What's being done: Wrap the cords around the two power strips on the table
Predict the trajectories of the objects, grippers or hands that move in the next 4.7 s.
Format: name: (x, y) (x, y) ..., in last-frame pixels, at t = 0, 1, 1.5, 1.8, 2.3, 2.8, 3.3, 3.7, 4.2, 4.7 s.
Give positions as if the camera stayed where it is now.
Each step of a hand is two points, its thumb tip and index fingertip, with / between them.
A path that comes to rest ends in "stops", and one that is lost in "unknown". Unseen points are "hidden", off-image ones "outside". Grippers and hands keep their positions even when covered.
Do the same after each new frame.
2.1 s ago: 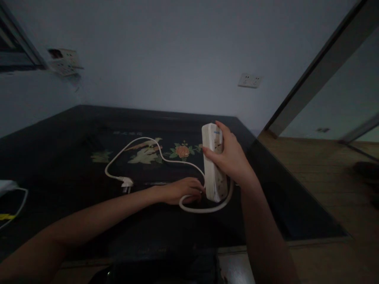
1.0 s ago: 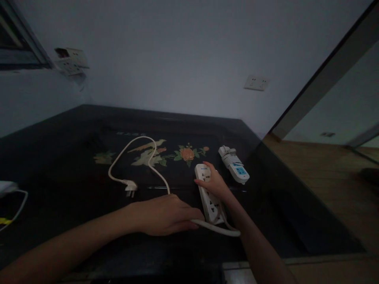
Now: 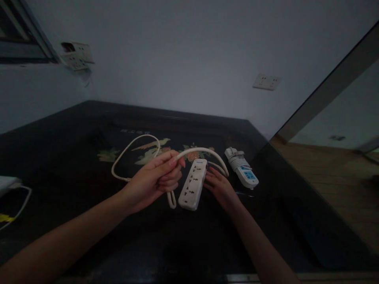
white Philips power strip with cord: (193, 185) (201, 175) (250, 174) (251, 168) (232, 141) (212, 144) (213, 140) (230, 135) (241, 142) (231, 145)
left hand: (179, 160)/(182, 167) (196, 233)/(199, 246) (158, 140)/(150, 155) (161, 124)/(153, 135) (178, 118)/(182, 119) (199, 150)/(206, 151) (188, 152)/(187, 164) (184, 149)/(185, 165) (157, 123)/(155, 144) (160, 122)/(159, 138)
right hand: (207, 175)/(207, 167) (210, 171)/(222, 154) (255, 161)/(272, 143) (265, 151)/(279, 119) (239, 120)/(254, 75) (209, 135)/(220, 88) (212, 130)/(225, 89) (225, 119)/(227, 103) (246, 118)/(230, 101) (239, 116)/(220, 105)

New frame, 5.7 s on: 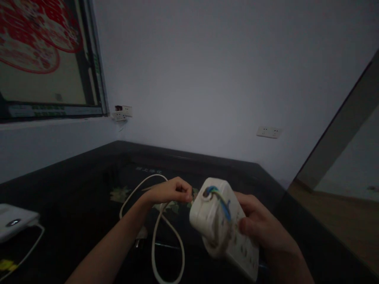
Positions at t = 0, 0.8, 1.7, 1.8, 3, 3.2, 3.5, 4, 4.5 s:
white Philips power strip with cord: (226, 227) (203, 238) (214, 201) (215, 199) (208, 204) (206, 206) (204, 207) (219, 196) (232, 203)
right hand: (238, 224)/(208, 202) (193, 230)/(186, 206) (207, 189)/(206, 195) (208, 188)/(206, 192) (202, 190)/(202, 196) (199, 193)/(199, 198) (198, 195)/(198, 200) (215, 182)/(208, 187) (227, 193)/(216, 188)

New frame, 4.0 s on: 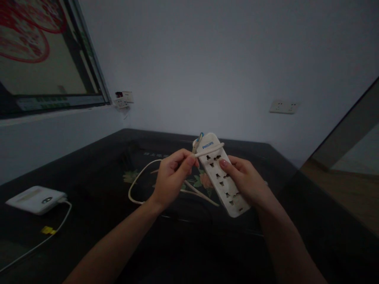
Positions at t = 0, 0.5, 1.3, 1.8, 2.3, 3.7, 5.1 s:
white Philips power strip with cord: (221, 174) (234, 181) (204, 173) (211, 166) (220, 176) outside (215, 168)
left hand: (194, 156)/(195, 167) (192, 162)/(191, 178) (164, 138)/(169, 150) (168, 147)/(177, 158) (163, 147)/(168, 163) (176, 210)/(183, 206) (190, 176)/(196, 166)
right hand: (217, 160)/(210, 166) (228, 171)/(217, 167) (200, 180)/(199, 159) (206, 174)/(204, 160) (220, 183)/(204, 173) outside/(206, 237) (225, 188)/(219, 178)

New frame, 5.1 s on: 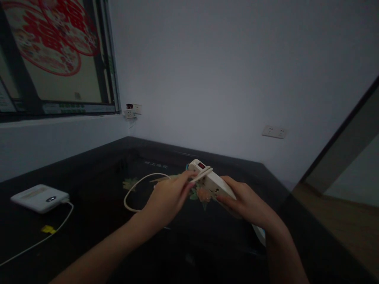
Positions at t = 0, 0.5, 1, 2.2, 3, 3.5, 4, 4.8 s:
white Philips power strip with cord: (212, 180) (220, 184) (218, 187) (211, 187) (225, 182) (213, 193) (196, 226) (200, 209)
left hand: (192, 184)/(197, 177) (197, 177)/(193, 189) (190, 168)/(190, 184) (185, 168)/(180, 183) (173, 163)/(172, 178) unknown
right hand: (219, 197)/(214, 189) (222, 193)/(217, 179) (217, 192)/(209, 179) (212, 190)/(202, 183) (233, 184)/(215, 186) (220, 211)/(195, 207) (205, 247)/(183, 220) (211, 219)/(205, 210)

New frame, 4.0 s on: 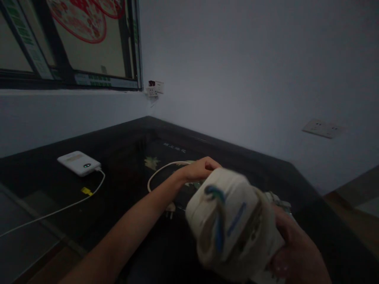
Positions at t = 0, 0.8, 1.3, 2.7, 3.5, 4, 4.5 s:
white Philips power strip with cord: (240, 229) (234, 205) (244, 178) (288, 179) (254, 186) (331, 199) (269, 187)
left hand: (229, 181)/(219, 183) (237, 188)/(229, 185) (241, 170)/(233, 169) (247, 161)/(236, 177) (219, 157)/(219, 178) (240, 172)/(229, 180) (195, 128)/(189, 146)
right hand: (277, 273)/(225, 219) (246, 219)/(237, 206) (249, 192)/(250, 187) (292, 194)/(273, 175) (270, 184)/(245, 179) outside/(319, 216) (286, 197)/(257, 188)

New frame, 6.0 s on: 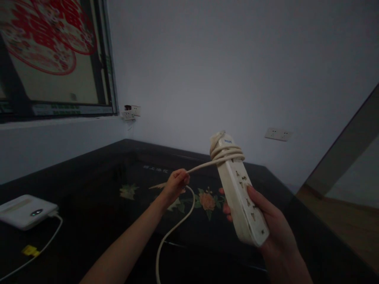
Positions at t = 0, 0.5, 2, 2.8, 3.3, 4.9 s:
white Philips power strip with cord: (238, 189) (205, 253) (230, 180) (235, 189) (241, 192) (292, 200)
left hand: (187, 172)/(183, 182) (200, 192)/(200, 190) (212, 191)/(211, 201) (211, 186)/(211, 201) (209, 195)/(208, 206) (203, 213)/(199, 220)
right hand: (244, 186)/(224, 183) (230, 267)/(204, 245) (235, 194)/(235, 188) (241, 201)/(236, 192) (248, 204)/(233, 189) (275, 228)/(244, 207)

